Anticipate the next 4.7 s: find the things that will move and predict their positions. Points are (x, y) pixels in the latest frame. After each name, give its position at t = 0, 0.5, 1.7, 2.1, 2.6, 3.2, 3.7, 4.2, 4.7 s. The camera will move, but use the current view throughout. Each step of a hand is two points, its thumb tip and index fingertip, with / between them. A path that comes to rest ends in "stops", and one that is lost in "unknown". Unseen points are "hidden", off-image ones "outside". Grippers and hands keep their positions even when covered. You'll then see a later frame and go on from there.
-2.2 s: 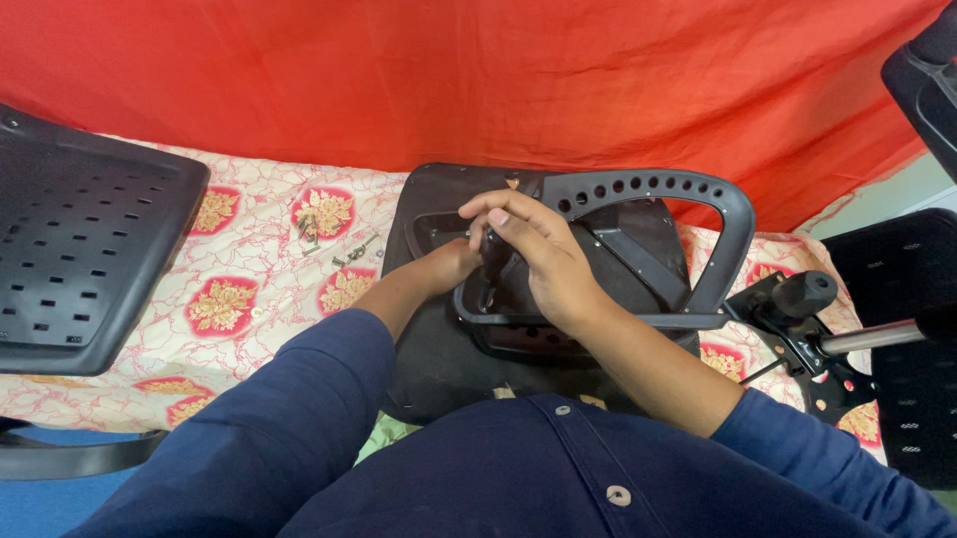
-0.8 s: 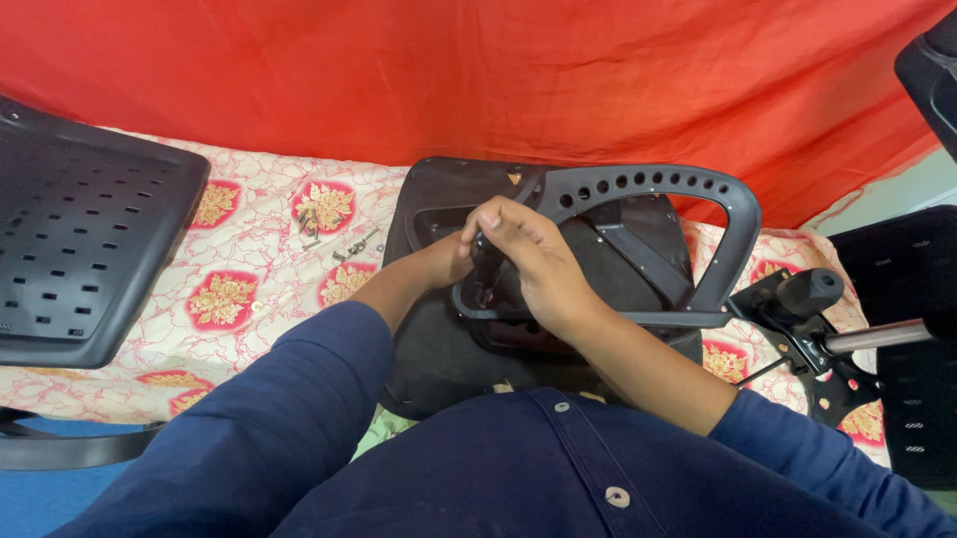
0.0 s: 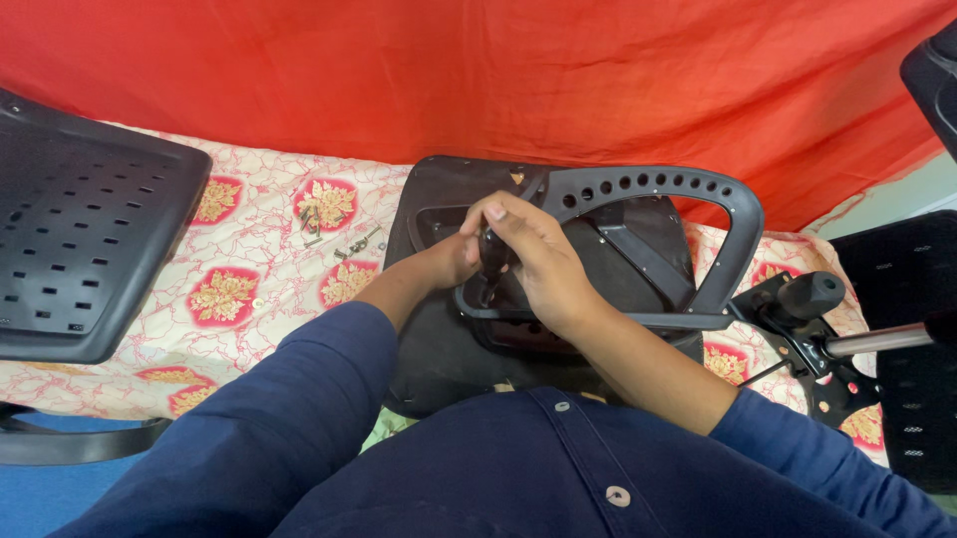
black-handled screwdriver: (492, 259) (489, 263) (493, 265) (498, 259) (499, 261) (501, 255) (509, 252) (506, 258) (523, 254)
right hand: (495, 207)/(472, 236) (487, 216)/(482, 233) (491, 217)/(491, 228) (503, 204)/(479, 237) (499, 214)/(506, 225) (509, 205)/(490, 248) (523, 195)/(494, 219) (511, 217)/(503, 234) (555, 207)/(534, 229)

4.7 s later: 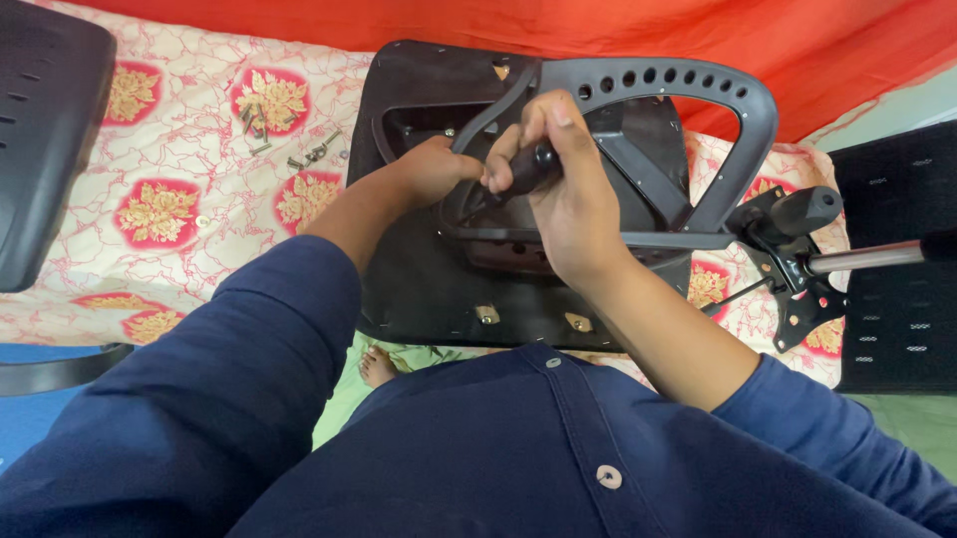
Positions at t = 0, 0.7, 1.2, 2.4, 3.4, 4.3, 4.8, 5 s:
black-handled screwdriver: (516, 176) (526, 170) (509, 173) (487, 171) (473, 172) (477, 185) stops
left hand: (483, 175)/(489, 172) (484, 176)/(486, 172) (488, 178)/(489, 173) (474, 175)/(489, 180) (481, 172)/(497, 155) (488, 175)/(511, 135) (497, 188)/(504, 179) (462, 212)/(502, 146)
right hand: (563, 112)/(532, 141) (581, 95)/(551, 131) (553, 93)/(518, 138) (501, 89)/(480, 137) (487, 97)/(469, 148) (469, 123)/(475, 149) (460, 140)/(460, 173) (477, 137)/(446, 169)

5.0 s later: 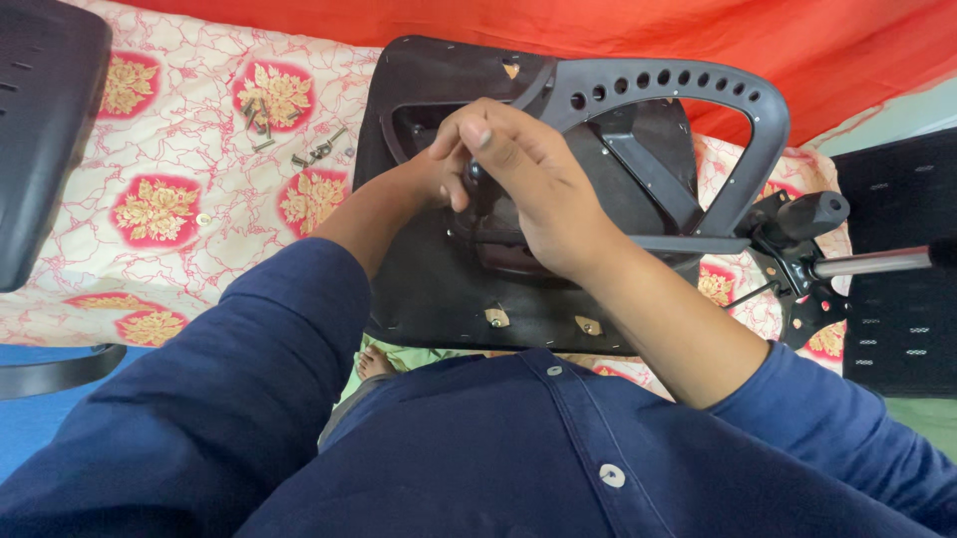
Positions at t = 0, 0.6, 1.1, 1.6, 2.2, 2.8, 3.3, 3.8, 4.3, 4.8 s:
black-handled screwdriver: (477, 187) (437, 214) (442, 220) (452, 223) (452, 216) (464, 190) (459, 199) (459, 208) (458, 200) (459, 214)
left hand: (462, 210)/(503, 145) (482, 162)/(487, 173) (482, 169)/(480, 180) (485, 182)/(475, 191) (444, 206)/(462, 181) (472, 185)/(493, 152) (496, 157)/(471, 179) (475, 184)/(489, 184) (487, 167)/(495, 181) (475, 187)/(479, 185)
right hand: (481, 133)/(449, 166) (416, 158)/(409, 203) (416, 169)/(425, 183) (414, 160)/(437, 171) (426, 145)/(438, 161) (461, 109)/(441, 151) (442, 119)/(434, 200) (429, 135)/(437, 157) (445, 123)/(431, 191) (424, 152)/(449, 158)

